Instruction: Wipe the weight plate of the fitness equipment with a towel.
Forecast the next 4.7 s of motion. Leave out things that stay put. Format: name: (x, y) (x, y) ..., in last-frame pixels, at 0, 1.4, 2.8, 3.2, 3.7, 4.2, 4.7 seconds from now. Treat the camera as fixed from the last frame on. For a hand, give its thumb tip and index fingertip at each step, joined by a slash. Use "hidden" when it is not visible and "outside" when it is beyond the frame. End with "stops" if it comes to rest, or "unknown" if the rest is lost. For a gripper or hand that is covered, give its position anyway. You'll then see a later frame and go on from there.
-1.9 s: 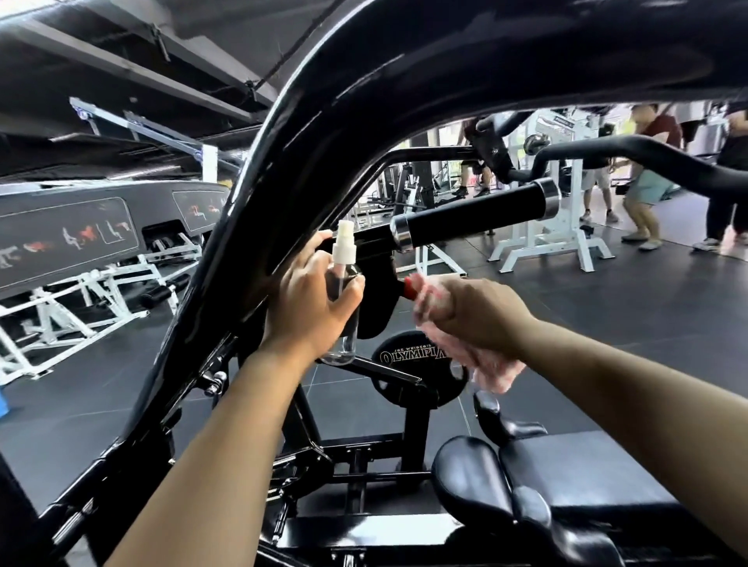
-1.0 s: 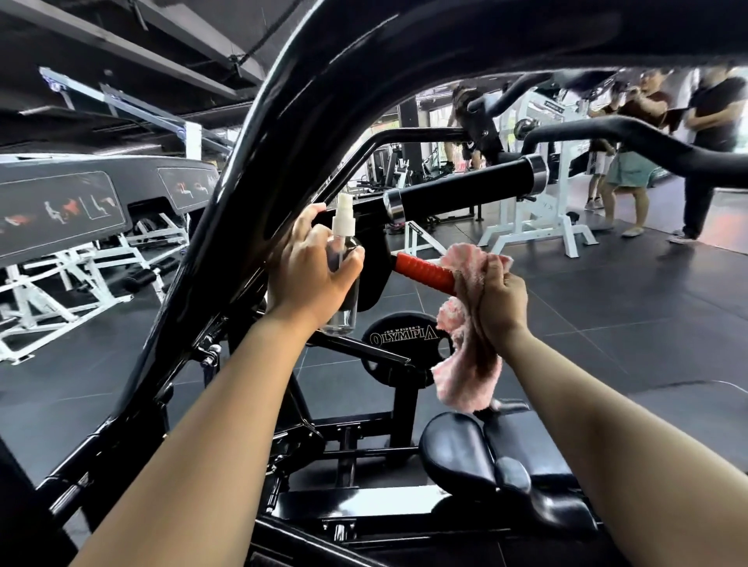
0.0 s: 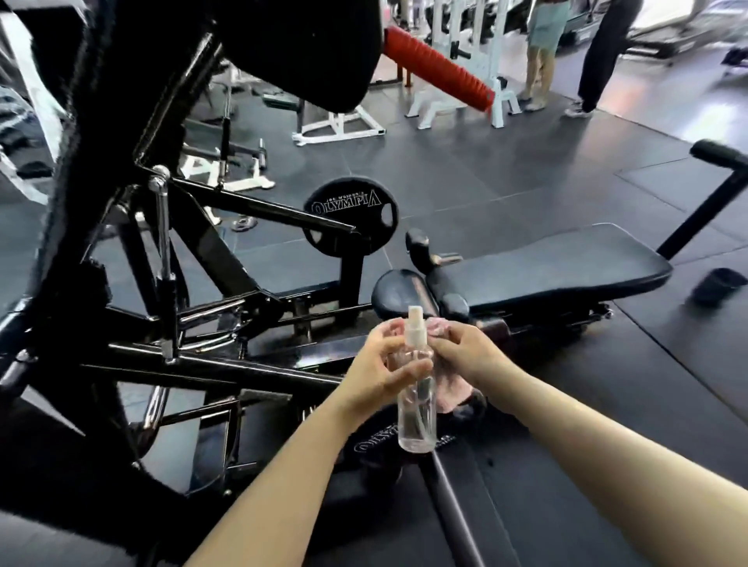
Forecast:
clear spray bottle: (416, 383) (534, 500) hidden (480, 433) (508, 440) (508, 440) (499, 467)
pink striped towel: (448, 372) outside (364, 444) (365, 455) (349, 493) (359, 447) (357, 517)
black 10 kg weight plate: (415, 435) (415, 435) (415, 421) (415, 421) (410, 412) (415, 419) (407, 404)
left hand: (435, 372)/(437, 351) (395, 547)/(402, 524) (374, 407)/(366, 398) (357, 430)/(349, 412) (329, 466)/(322, 459) (374, 415)/(355, 399) (357, 470)/(343, 465)
right hand: (421, 342)/(413, 344) (496, 472)/(495, 429) (457, 419)/(443, 395) (475, 432)/(464, 406) (499, 429)/(492, 404) (499, 433)/(496, 407) (491, 458)/(483, 432)

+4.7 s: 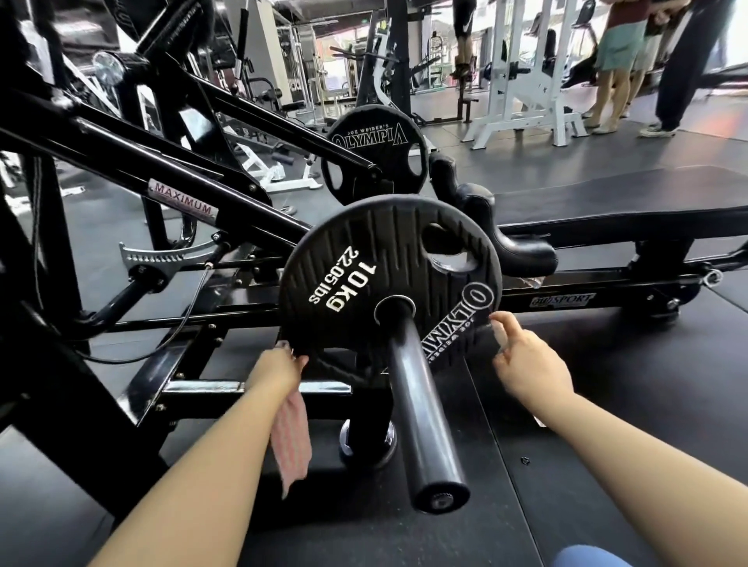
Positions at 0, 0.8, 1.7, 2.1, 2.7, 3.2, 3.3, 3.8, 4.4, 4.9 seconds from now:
clear spray bottle: (517, 367) (393, 294) (330, 297) (335, 297) (348, 295) (359, 292) (361, 292) (288, 279) (321, 261) (326, 268)
pink striped towel: (290, 427) (372, 388) (467, 305) (521, 305) (517, 334) (530, 346) (522, 349) (466, 288) (391, 332) (389, 319)
left hand: (300, 356)/(286, 355) (436, 329)/(422, 294) (349, 295)/(330, 228) (353, 287)/(357, 225) (399, 257)/(429, 204) (405, 264)/(422, 225) (373, 272)/(386, 230) (326, 258)/(292, 207) (337, 251)/(335, 232) (334, 265)/(329, 242)
right hand: (503, 351)/(493, 314) (373, 292)/(398, 238) (493, 229)/(480, 236) (545, 233)/(534, 244) (534, 261)/(525, 275) (545, 276)/(536, 292) (532, 281)/(523, 296) (465, 242)/(466, 258) (380, 298)/(390, 316) (401, 287)/(400, 284)

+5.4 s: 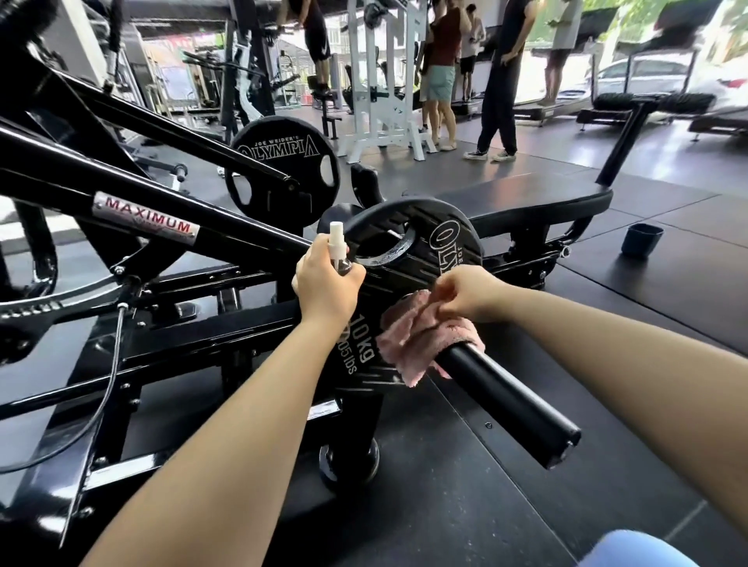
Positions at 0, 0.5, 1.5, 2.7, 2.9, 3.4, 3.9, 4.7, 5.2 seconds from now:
clear spray bottle: (337, 275) (339, 283) (331, 294) (456, 407) (446, 403) (409, 364) (440, 419) (426, 405) (426, 387)
pink striped towel: (421, 337) (446, 350) (439, 361) (492, 404) (493, 397) (436, 358) (467, 374) (491, 388) (506, 408)
left hand: (352, 265)/(343, 253) (354, 269)/(346, 255) (342, 283)/(328, 258) (481, 398)/(485, 364) (472, 389)/(458, 336) (421, 346)/(423, 325) (466, 403)/(465, 370) (448, 389)/(444, 377) (456, 375)/(451, 328)
right hand: (439, 304)/(431, 298) (482, 351)/(482, 348) (437, 373)/(444, 349) (447, 369)/(448, 374) (449, 337)/(434, 318) (392, 310)/(410, 308) (443, 358)/(446, 372) (510, 451)/(534, 392) (558, 468)/(533, 425)

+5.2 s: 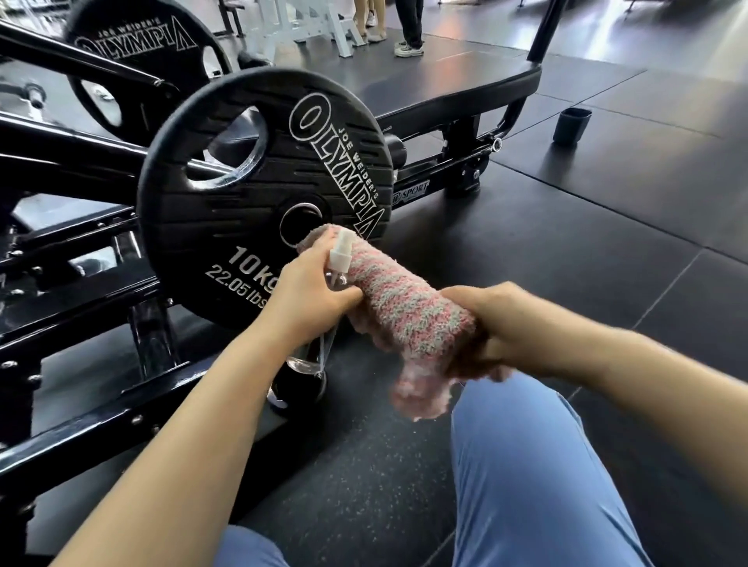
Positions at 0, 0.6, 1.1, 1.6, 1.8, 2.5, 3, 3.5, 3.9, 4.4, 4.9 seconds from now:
clear spray bottle: (323, 306) (311, 308) (282, 316) (263, 329) (284, 331) (215, 259) (173, 271) (171, 288) (171, 302) (183, 326) (166, 319)
pink striped towel: (403, 313) (410, 318) (342, 266) (325, 262) (404, 334) (327, 280) (324, 254) (376, 298) (436, 341) (447, 330) (346, 168)
left hand: (353, 287)/(345, 236) (346, 292)/(343, 263) (303, 287)/(297, 265) (280, 299)/(267, 257) (303, 302)/(293, 259) (221, 245)/(209, 218) (200, 251)/(199, 232) (199, 265)/(196, 253) (198, 281)/(194, 265) (209, 305)/(204, 289) (183, 288)/(178, 265)
right hand: (456, 363)/(431, 326) (391, 286)/(375, 307) (305, 255)/(310, 236) (314, 263)/(302, 216) (348, 296)/(310, 254) (300, 250)/(297, 223) (295, 206)/(303, 213) (383, 286)/(359, 302) (397, 343)/(383, 329) (460, 363)/(439, 338) (316, 113)/(302, 84)

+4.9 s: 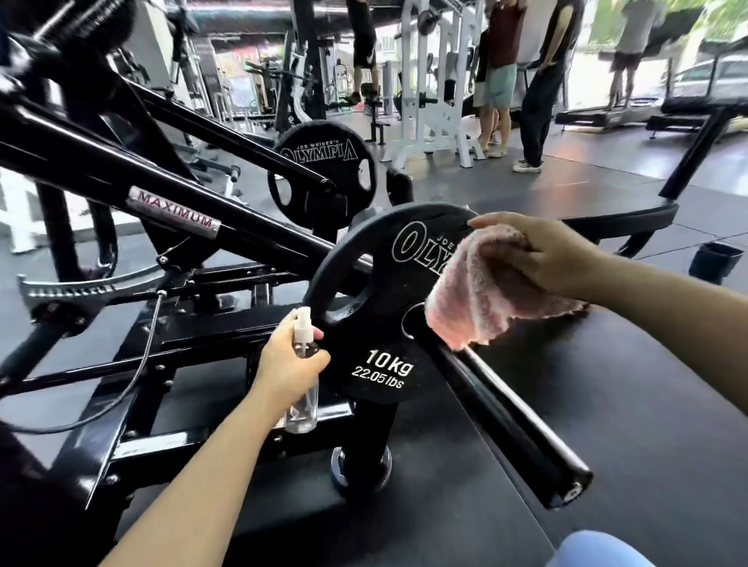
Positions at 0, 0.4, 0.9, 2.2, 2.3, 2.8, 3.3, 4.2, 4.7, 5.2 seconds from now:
clear spray bottle: (303, 374) (303, 291) (301, 312) (298, 320) (303, 311) (304, 305) (301, 316) (354, 244) (345, 243) (338, 250)
pink striped towel: (482, 290) (391, 240) (371, 266) (395, 239) (404, 233) (388, 278) (404, 293) (493, 234) (463, 238) (454, 217)
black 10 kg weight plate: (406, 310) (406, 304) (407, 306) (404, 303) (404, 302) (408, 302) (408, 304) (410, 305) (413, 301) (419, 301)
left hand: (321, 352)/(324, 333) (321, 271)/(316, 255) (327, 284)/(314, 268) (324, 287)/(305, 279) (327, 281)/(307, 270) (332, 274)/(311, 267) (330, 284)/(307, 277) (379, 225)/(367, 210) (380, 224)/(363, 208) (373, 230)/(357, 213)
right hand: (469, 247)/(459, 222) (381, 254)/(380, 191) (354, 242)/(343, 233) (393, 249)/(389, 207) (396, 280)/(405, 229) (354, 295)/(341, 261) (434, 316)/(408, 315) (473, 214)/(455, 209) (443, 226)/(440, 194) (419, 228)/(411, 204)

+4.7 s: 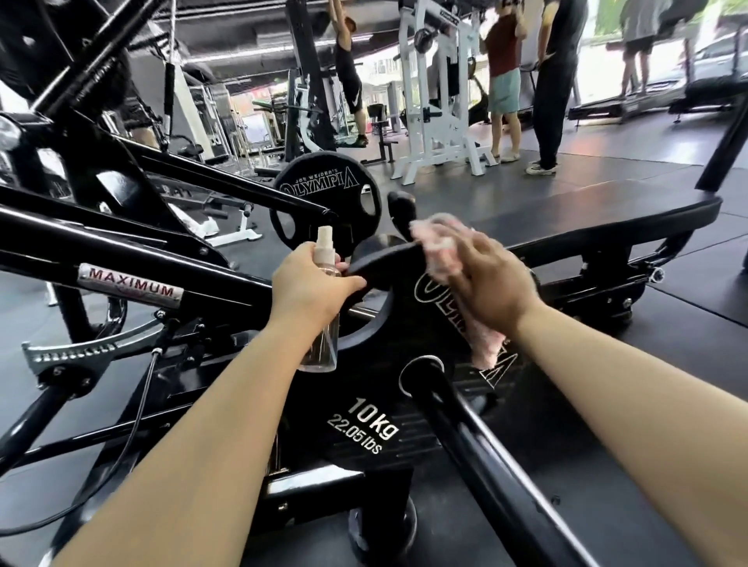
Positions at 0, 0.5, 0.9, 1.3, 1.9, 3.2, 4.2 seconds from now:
clear spray bottle: (321, 303) (313, 312) (284, 355) (314, 299) (345, 284) (344, 287) (346, 280)
pink striped towel: (462, 281) (446, 260) (463, 310) (460, 264) (459, 279) (434, 244) (517, 336)
left hand: (361, 276)/(339, 260) (353, 284)/(331, 268) (320, 318)/(299, 304) (360, 268)/(342, 259) (387, 269)/(359, 243) (366, 256)/(358, 246) (388, 266)/(360, 240)
right hand: (437, 270)/(430, 231) (405, 279)/(395, 248) (448, 363)/(436, 352) (435, 291)/(424, 254) (483, 228)/(474, 234) (387, 265)/(386, 243) (516, 288)/(522, 280)

